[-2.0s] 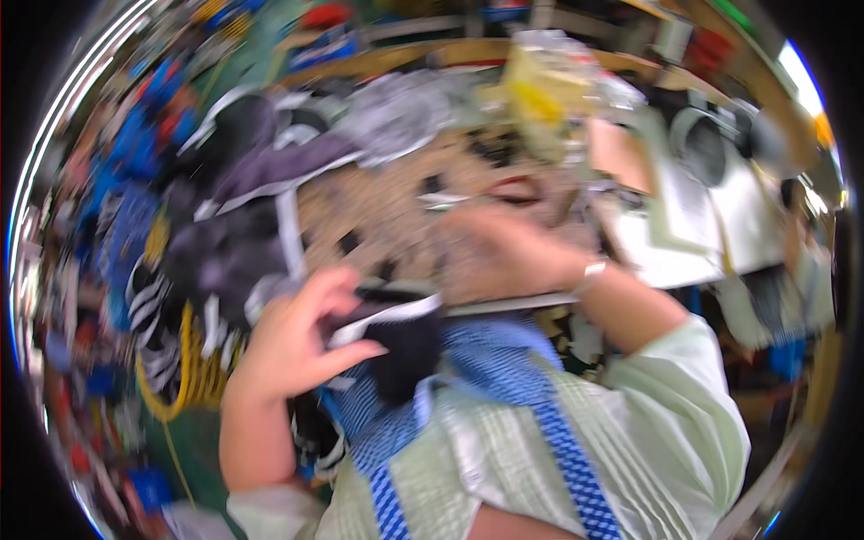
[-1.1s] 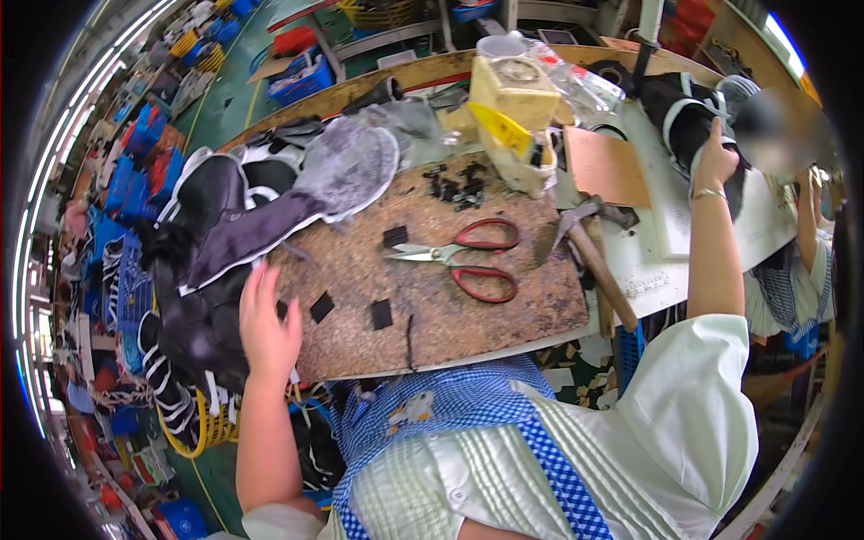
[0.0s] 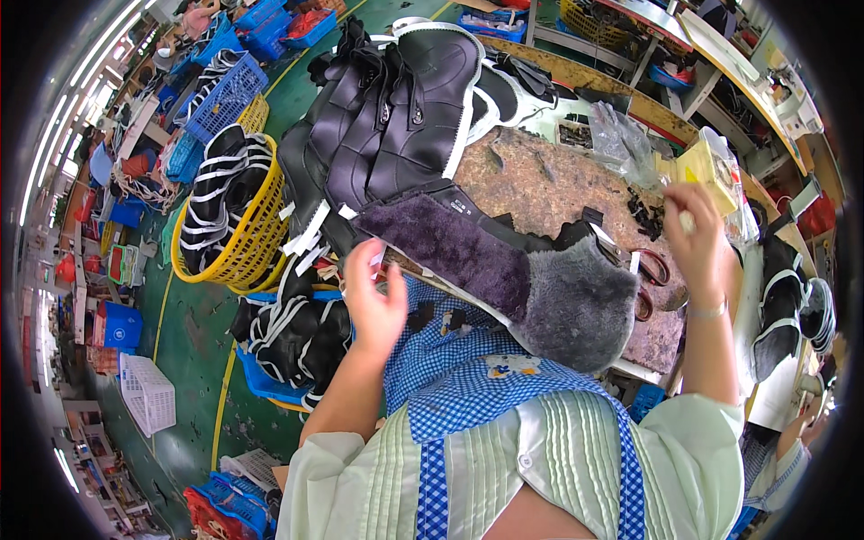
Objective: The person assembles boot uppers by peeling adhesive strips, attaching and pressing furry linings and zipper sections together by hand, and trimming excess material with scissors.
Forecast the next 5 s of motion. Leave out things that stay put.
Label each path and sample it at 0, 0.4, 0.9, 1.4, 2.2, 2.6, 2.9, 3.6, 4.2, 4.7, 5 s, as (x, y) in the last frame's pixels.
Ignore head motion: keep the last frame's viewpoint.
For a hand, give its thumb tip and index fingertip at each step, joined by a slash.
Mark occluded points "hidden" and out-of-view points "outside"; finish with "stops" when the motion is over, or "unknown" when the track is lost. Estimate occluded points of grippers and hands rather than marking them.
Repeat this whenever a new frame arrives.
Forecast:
black fur-lined boot upper: (506, 270) (495, 267) (544, 278) (551, 280) (547, 272) (541, 267) (559, 268) (541, 276) (524, 252) stops
small black zipper slider: hidden hidden hidden hidden (531, 294) (530, 298) (523, 294) (506, 286) (515, 280) (501, 277) (491, 275)
left hand: (398, 266)/(388, 245) (393, 223)/(387, 219) (517, 334)/(546, 314) (511, 287)/(502, 291) (512, 293)/(517, 290) (505, 306)/(510, 299) (502, 307)/(509, 297) (506, 285)/(511, 285) (516, 280)/(518, 280) (506, 290)/(503, 289) (492, 275)/(482, 278)
right hand: (666, 213)/(661, 205) (538, 293)/(531, 290) (561, 305)/(554, 298) (543, 323)/(543, 319) (538, 307)/(543, 284) (533, 302)/(539, 281) (524, 307)/(522, 293) (600, 299)/(619, 284) (546, 327)/(555, 300) (528, 340)/(533, 313) (549, 332)/(556, 296)

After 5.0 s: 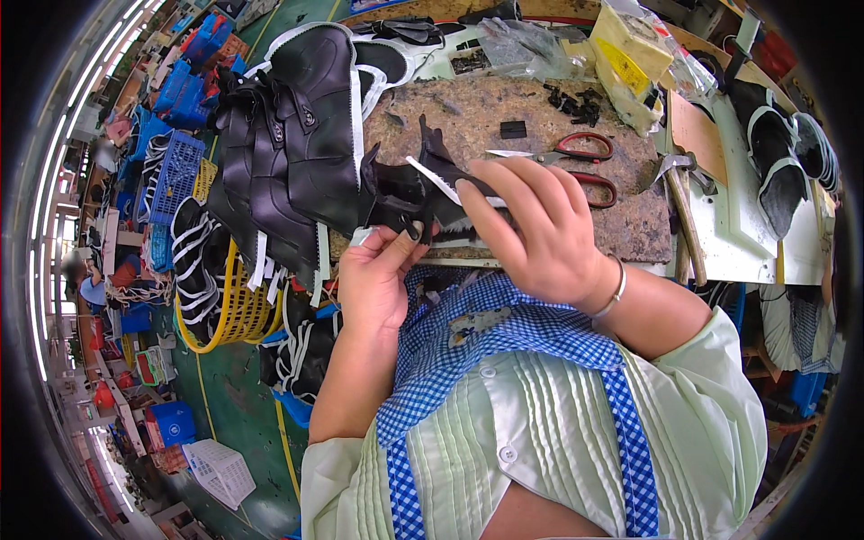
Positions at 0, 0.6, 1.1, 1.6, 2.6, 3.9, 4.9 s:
black fur-lined boot upper: (432, 196) (468, 194) (475, 190) (476, 197) (460, 250) (485, 295) (484, 229)
left hand: (416, 230)/(407, 237) (429, 244)/(426, 246) (445, 246)/(443, 252) (439, 242)/(442, 237) (468, 307)/(477, 287) (441, 244)/(438, 227) (461, 167)/(447, 154)
right hand: (482, 264)/(465, 224) (461, 212)/(467, 225) (459, 225)/(453, 219) (460, 241)/(461, 238) (454, 185)/(447, 174) (459, 251)/(458, 220) (483, 230)/(484, 223)

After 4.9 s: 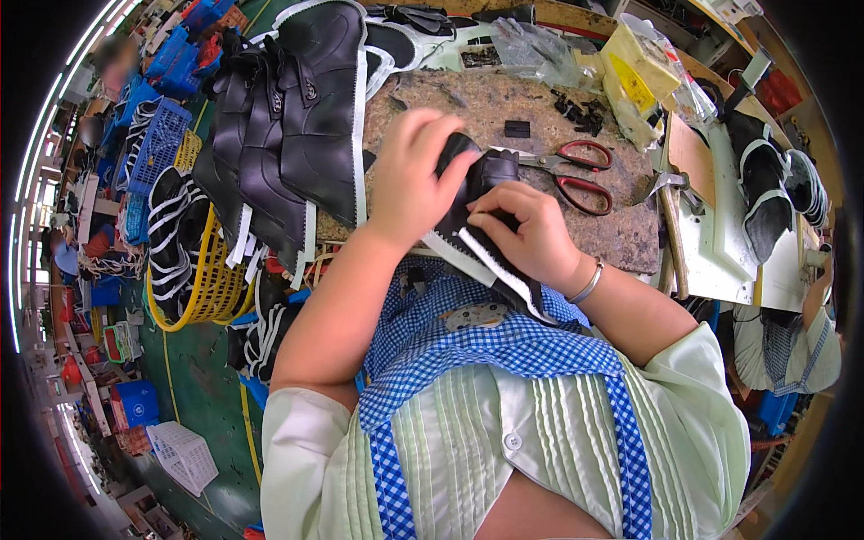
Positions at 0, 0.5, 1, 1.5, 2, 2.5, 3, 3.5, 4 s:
black fur-lined boot upper: (483, 223) (449, 216) (451, 219) (445, 229) (438, 229) (434, 230) (430, 227) (436, 235) (443, 253)
left hand: (467, 159)/(456, 143) (447, 278)/(440, 263) (457, 281)/(453, 268) (447, 290)/(448, 281) (438, 293)/(437, 282) (435, 296)/(434, 291) (435, 290)/(440, 277) (443, 291)/(446, 279) (432, 327)/(443, 314)
right hand: (481, 224)/(483, 218) (468, 228)/(474, 219) (468, 235)/(476, 229) (474, 262)/(477, 254) (456, 282)/(457, 272) (452, 283)/(454, 276) (460, 254)/(460, 243) (457, 215)/(456, 206) (446, 190)/(438, 187)

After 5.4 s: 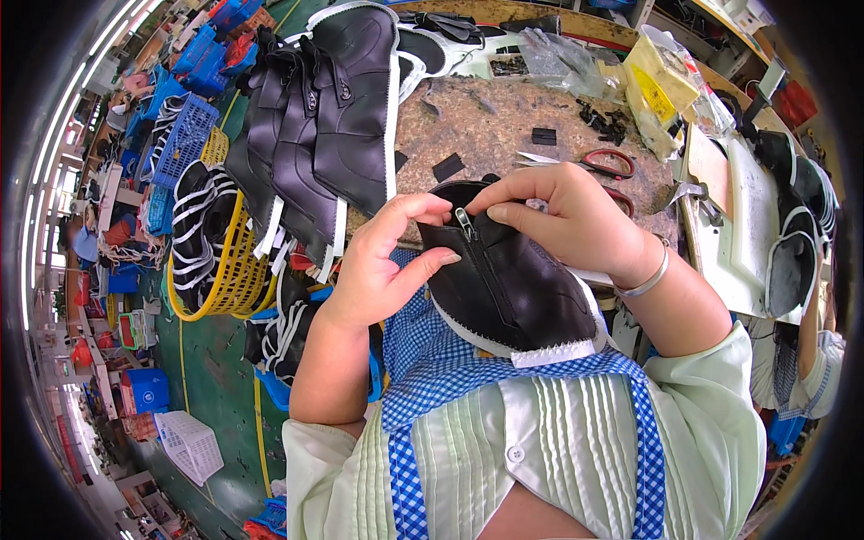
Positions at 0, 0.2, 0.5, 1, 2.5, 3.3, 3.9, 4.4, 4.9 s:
black fur-lined boot upper: (506, 283) (505, 285) (510, 287) (495, 285) (465, 227) (462, 240) (457, 246) (454, 245) (459, 225)
left hand: (451, 258)/(445, 209) (451, 260)/(439, 203) (459, 255)/(448, 196) (471, 229)/(469, 221) (464, 288)/(457, 271) (460, 297)/(459, 284) (450, 307)/(446, 296) (449, 306)/(445, 296) (469, 285)/(470, 274)
right hand: (502, 215)/(480, 210) (502, 214)/(482, 208) (486, 232)/(474, 214) (530, 270)/(507, 246) (485, 241)/(492, 233) (486, 272)/(489, 264) (473, 288)/(472, 281) (473, 287)/(472, 282) (497, 216)/(496, 207)

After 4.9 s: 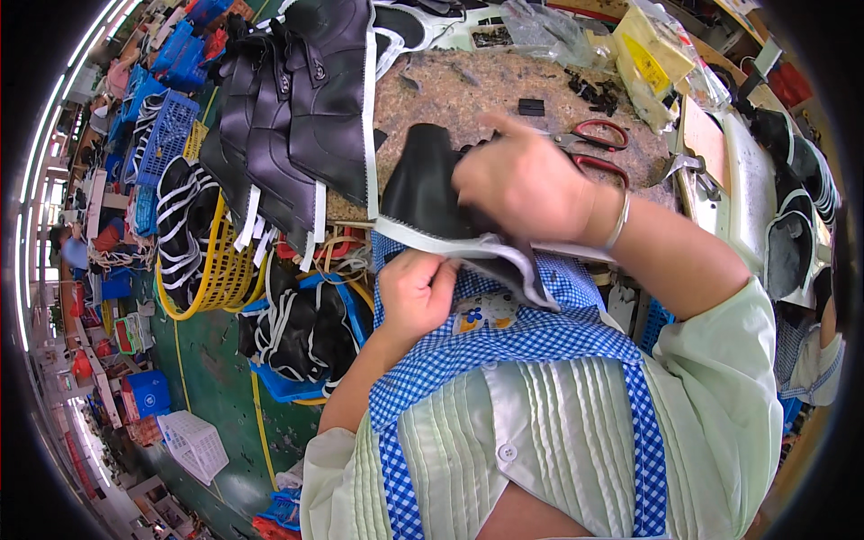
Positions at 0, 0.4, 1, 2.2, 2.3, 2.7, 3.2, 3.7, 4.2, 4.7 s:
black fur-lined boot upper: (443, 202) (458, 230) (487, 268) (467, 249) (471, 253) (470, 243) (464, 250) (462, 241) (423, 211) (761, 156)
red-handled scissors: (583, 144) (583, 144) (583, 144) (583, 144) (571, 146) (578, 191) (558, 232) (557, 231) (578, 137) (578, 137)
left hand: (457, 266)/(457, 255) (455, 299)/(458, 287) (431, 238)/(426, 202) (436, 212)/(446, 165) (437, 214)/(445, 164) (446, 242)/(466, 231) (436, 216)/(457, 200) (429, 189)/(440, 172) (378, 165)/(365, 141) unknown
right hand: (483, 191)/(482, 182) (471, 166)/(458, 149) (477, 220)/(469, 200) (573, 191)/(562, 171) (605, 158)/(598, 132) (593, 224)/(598, 176) (573, 275)/(581, 214) (569, 249)/(588, 218) (497, 294)/(485, 242) (789, 147)/(791, 149)

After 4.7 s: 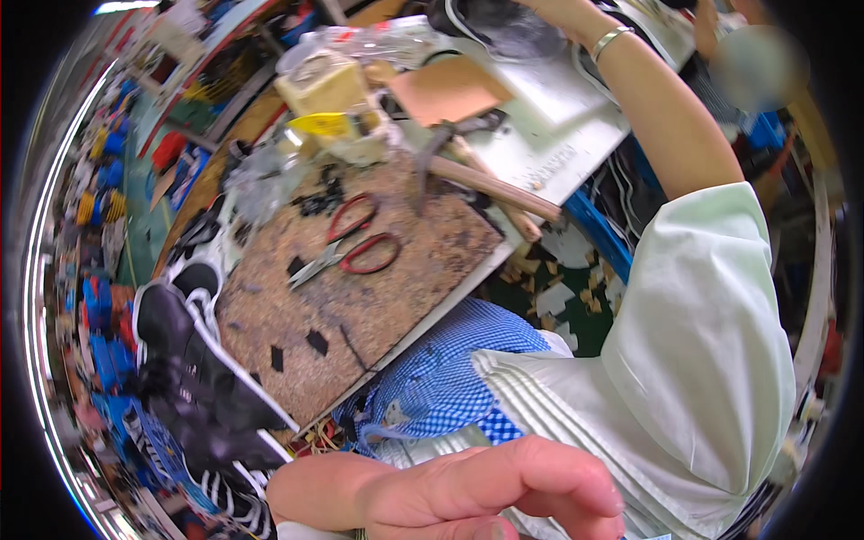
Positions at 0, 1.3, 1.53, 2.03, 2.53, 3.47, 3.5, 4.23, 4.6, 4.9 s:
stack of fur-lined boot uppers: (629, 186) (616, 196) (632, 230) (621, 237) (610, 228) (701, 208) (711, 207) hidden (191, 279) (210, 248)
left hand: outside/(658, 492) (465, 266)/(456, 225) (468, 265)/(457, 226) (467, 265)/(457, 227) (460, 267)/(454, 228) (480, 249)/(477, 223) (480, 253)/(478, 228) (267, 470)/(236, 489) (249, 322)/(191, 282) (240, 323)/(196, 288)
right hand: outside (642, 214)/(646, 224) (668, 245)/(675, 257) (655, 249)/(661, 274) (641, 253)/(636, 263) (714, 236)/(721, 246) (725, 235)/(730, 245) unknown

